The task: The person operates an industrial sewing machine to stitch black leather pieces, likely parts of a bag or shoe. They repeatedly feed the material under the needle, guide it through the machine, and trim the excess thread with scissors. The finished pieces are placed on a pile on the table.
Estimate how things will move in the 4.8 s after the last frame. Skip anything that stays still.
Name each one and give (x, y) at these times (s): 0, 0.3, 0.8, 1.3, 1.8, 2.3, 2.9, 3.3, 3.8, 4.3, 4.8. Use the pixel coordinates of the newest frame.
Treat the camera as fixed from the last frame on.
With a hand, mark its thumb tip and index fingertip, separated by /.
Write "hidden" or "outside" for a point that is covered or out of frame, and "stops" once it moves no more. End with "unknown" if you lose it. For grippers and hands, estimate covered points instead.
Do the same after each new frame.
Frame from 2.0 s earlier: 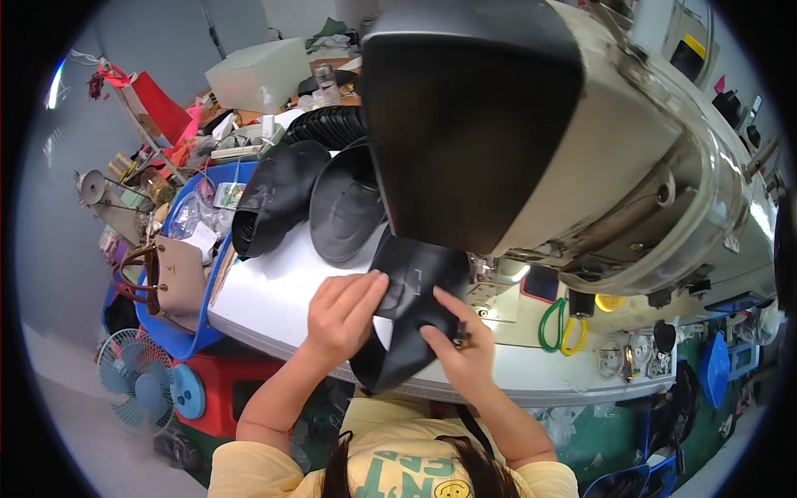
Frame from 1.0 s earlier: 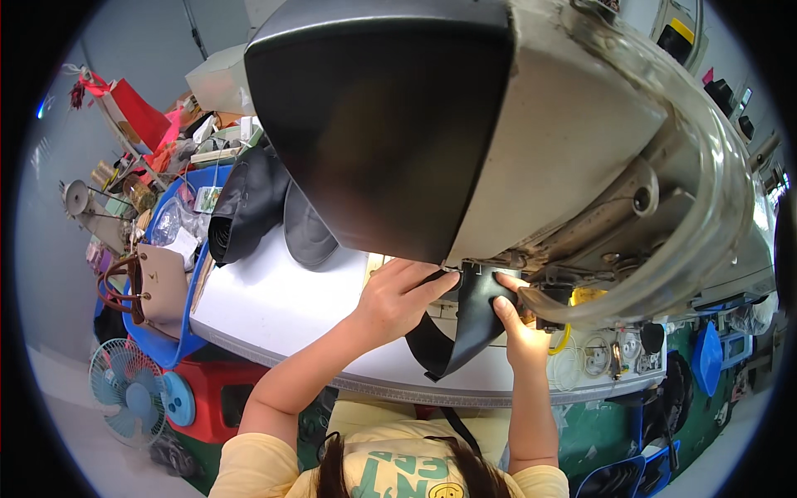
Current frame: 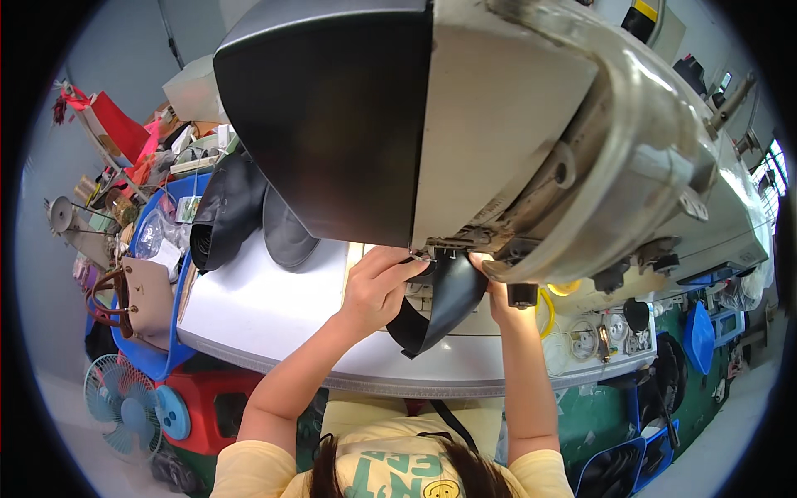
black leather shoe upper: (451, 289) (456, 285) (442, 295) (445, 292) (446, 296) (447, 291) (450, 288) (431, 283) (435, 283) (438, 281) (413, 273)
small yellow-handled thread snips: hidden hidden hidden hidden hidden hidden hidden (430, 339) (443, 334) (477, 320) (493, 305)
left hand: (401, 272)/(422, 262) (397, 272)/(421, 262) (392, 266)/(412, 259) (394, 267)/(413, 261) (396, 269)/(413, 263) (394, 271)/(414, 261) (399, 270)/(416, 263) (403, 280)/(412, 269) (408, 273)/(413, 264) (417, 272)/(419, 265) (381, 282)/(371, 263)
right hand: (475, 255)/(486, 248) (484, 228)/(487, 216) (468, 252)/(481, 240) (476, 254)/(476, 240) (498, 245)/(496, 236) (497, 234)/(500, 224) (487, 279)/(496, 265) (416, 321)/(437, 281) (436, 312)/(444, 273) (458, 296)/(458, 272) (480, 287)/(470, 268)

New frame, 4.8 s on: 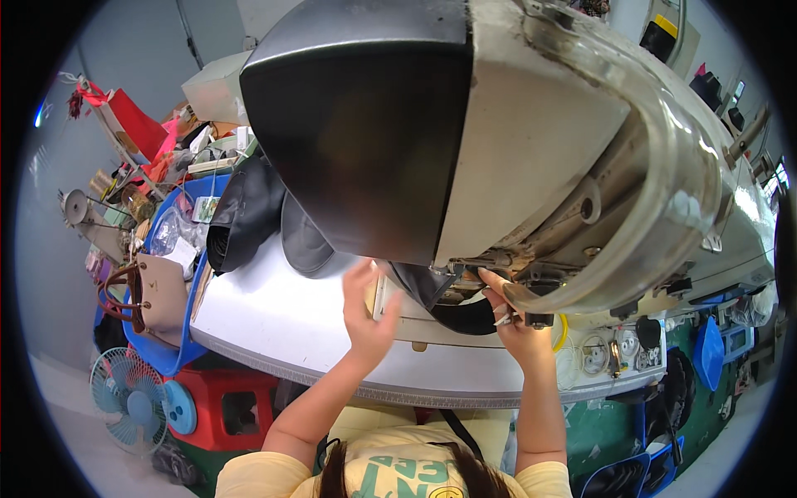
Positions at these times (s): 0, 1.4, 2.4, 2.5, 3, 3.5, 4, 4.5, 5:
black leather shoe upper: (430, 284) (397, 295) (387, 293) (387, 295) (389, 293) (400, 297) (401, 306) (410, 313) (420, 320)
small yellow-handled thread snips: (507, 319) (459, 377) (473, 358) (474, 359) (445, 358) (442, 358) (460, 352) (475, 340) (489, 325)
left hand: (398, 292)/(388, 274) (375, 313)/(381, 286) (381, 305)/(383, 279) (382, 307)/(383, 280) (388, 298)/(386, 272) (368, 288)/(385, 270) (356, 313)/(367, 292) (385, 354)/(393, 339) (421, 370)/(433, 378)
right hand: (495, 300)/(486, 281) (454, 359)/(448, 332) (467, 332)/(461, 316) (468, 332)/(462, 316) (430, 335)/(442, 308) (454, 339)/(446, 303) (472, 336)/(458, 300) (485, 327)/(466, 287) (508, 315)/(475, 280)

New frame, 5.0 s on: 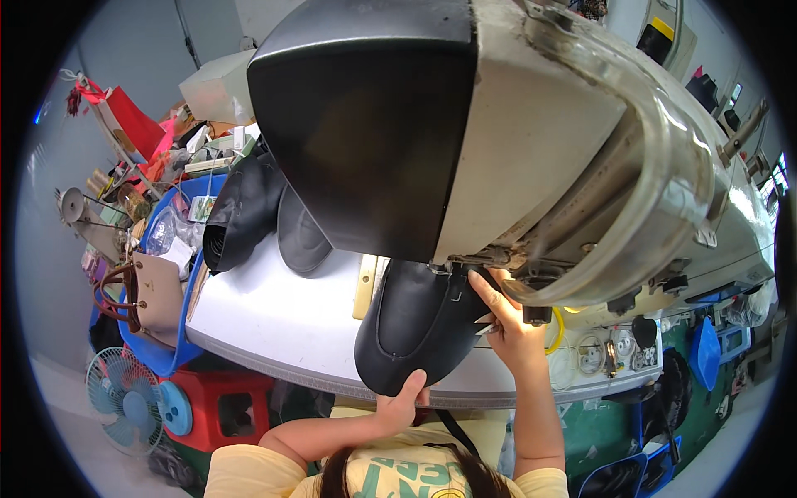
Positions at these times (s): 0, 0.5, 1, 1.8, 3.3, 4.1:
black leather shoe upper: (417, 320) (422, 313) (436, 306) (438, 292) (331, 296) (249, 196)
small yellow-handled thread snips: (487, 325) (498, 305) (496, 299) (513, 301) (358, 276) (381, 338)
left hand: (418, 370)/(430, 378) (439, 362)/(443, 382) (480, 411)/(484, 388) (461, 337)/(470, 297) (303, 302)/(308, 274) (248, 221)/(245, 195)
right hand: (505, 315)/(473, 280) (506, 305)/(481, 267) (485, 297)/(484, 280) (518, 308)/(513, 293) (352, 279)/(357, 273) (379, 347)/(386, 331)

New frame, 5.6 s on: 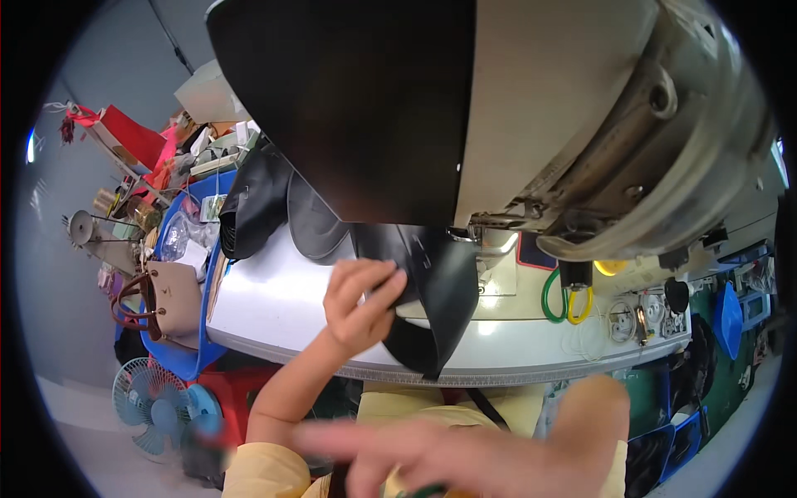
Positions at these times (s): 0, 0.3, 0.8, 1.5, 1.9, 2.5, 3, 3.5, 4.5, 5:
black leather shoe upper: (430, 280) (477, 263) (473, 269) (471, 272) (471, 269) (466, 267) (471, 262) (441, 259) (408, 265) (405, 271)
small yellow-handled thread snips: hidden (466, 313) (466, 299) (468, 299) (471, 300) (472, 287) (510, 287) (499, 271) (455, 340) (478, 336)
left hand: (385, 296)/(399, 272) (439, 276)/(452, 257) (443, 268)/(460, 250) (443, 270)/(457, 252) (444, 267)/(453, 254) (437, 256)/(445, 248) (444, 254)/(452, 243) (411, 264)/(396, 242) (377, 276)/(393, 250) (383, 291)/(391, 259)
right hand: outside/(315, 433) (452, 331)/(468, 284) (471, 303)/(476, 255) (476, 304)/(475, 253) (479, 306)/(475, 253) (478, 295)/(475, 243) (513, 277)/(494, 248) (524, 268)/(512, 246) (467, 328)/(458, 305) (481, 328)/(470, 302)

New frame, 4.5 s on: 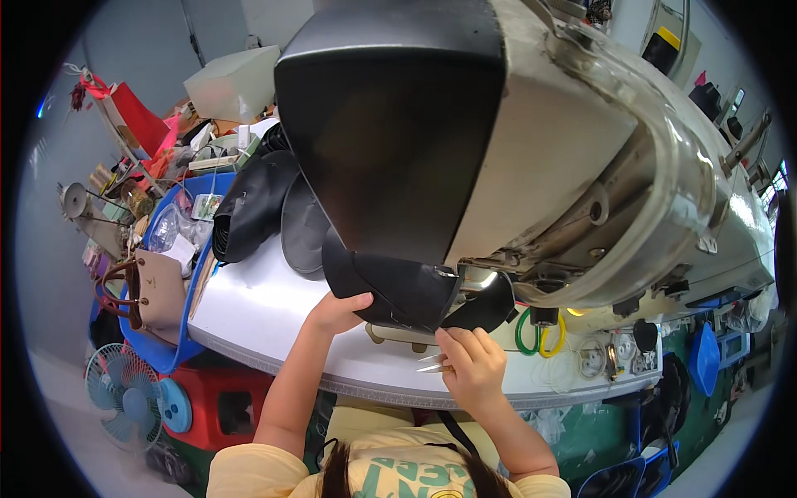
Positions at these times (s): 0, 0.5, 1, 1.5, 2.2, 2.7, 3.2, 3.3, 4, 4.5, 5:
black leather shoe upper: (398, 289) (395, 294) (392, 296) (389, 292) (407, 307) (409, 317) (423, 325) (424, 325) (438, 311) (386, 277) (348, 292)
small yellow-handled thread snips: (435, 364) (456, 362) (467, 352) (454, 353) (464, 348) (470, 348) (510, 325) (511, 326) (515, 302) (443, 342) (367, 273)
left hand: (367, 295)/(385, 272) (372, 310)/(382, 281) (375, 307)/(380, 275) (383, 295)/(380, 265) (334, 277)/(380, 276) (359, 335)/(374, 309) (405, 380)/(415, 370) (407, 380)/(416, 372) (450, 410)/(462, 376) (355, 266)/(356, 254) (310, 304)/(332, 304)
right hand: (447, 354)/(441, 332) (459, 356)/(453, 331) (473, 335)/(461, 315) (449, 329)/(458, 304) (476, 329)/(461, 299) (482, 335)/(466, 301) (498, 320)/(485, 301) (498, 320)/(489, 306) (499, 300)/(492, 290) (424, 333)/(434, 304) (358, 274)/(371, 272)

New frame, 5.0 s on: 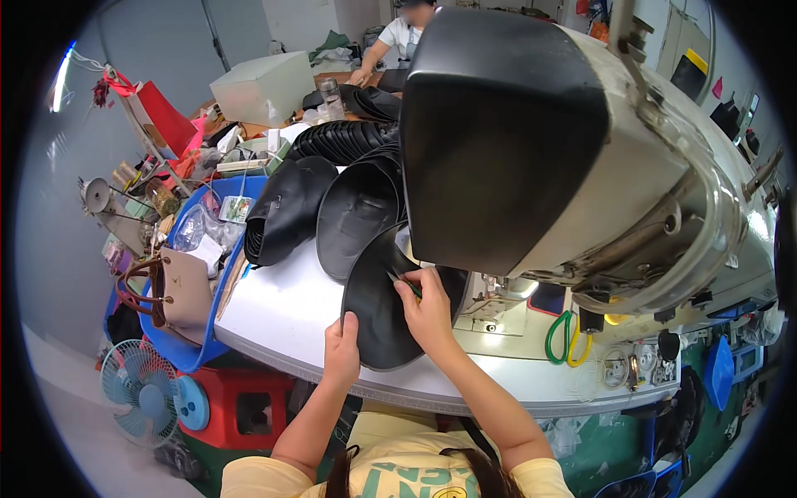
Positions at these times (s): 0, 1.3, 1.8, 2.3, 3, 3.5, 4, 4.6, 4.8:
black leather shoe upper: (386, 299) (292, 205) stops
black leather shoe upper: (355, 218) (325, 262) (424, 315) (412, 310) (475, 332) (512, 317) (511, 318) (513, 314) (515, 310)
small yellow-handled thread snips: (406, 281) (425, 328) (454, 328) (438, 332) (514, 360) (553, 321) (551, 316) (531, 337) (500, 351)
left hand: (347, 310)/(368, 310) (297, 274)/(302, 259) (385, 341)/(395, 329) (381, 352)/(392, 337) (418, 345)/(437, 335) (473, 306)/(490, 296) (468, 303)/(487, 291) stops
right hand: (397, 282)/(409, 280) (404, 331)/(417, 309) (448, 336)/(466, 326) (426, 336)/(450, 326) (490, 354)/(507, 317) (527, 316)/(528, 306) (524, 313)/(527, 287) (505, 332)/(534, 292) (478, 354)/(509, 306)

